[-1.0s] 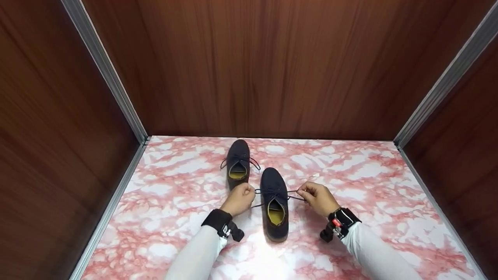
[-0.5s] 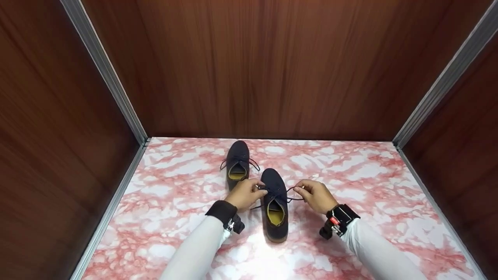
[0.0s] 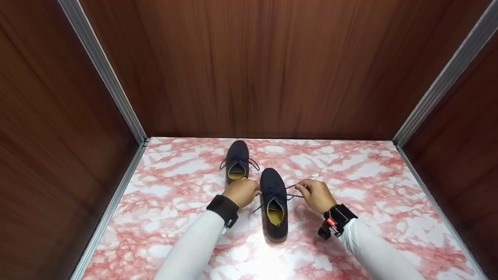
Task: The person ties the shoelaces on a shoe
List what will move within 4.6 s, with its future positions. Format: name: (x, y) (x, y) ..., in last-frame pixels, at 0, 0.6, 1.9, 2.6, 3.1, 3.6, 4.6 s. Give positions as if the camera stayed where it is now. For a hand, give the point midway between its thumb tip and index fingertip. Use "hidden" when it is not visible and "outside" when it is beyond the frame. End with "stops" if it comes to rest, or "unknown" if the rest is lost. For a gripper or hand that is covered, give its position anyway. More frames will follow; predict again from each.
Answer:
navy shoe with yellow lining: (274, 205) (274, 205) (274, 205) (274, 205) (274, 205) (273, 204) (275, 188)
left hand: (262, 191) (258, 192) (258, 203) (261, 203) (263, 204) (269, 207) (274, 196)
right hand: (299, 185) (302, 184) (299, 192) (298, 192) (306, 191) (295, 205) (287, 201)

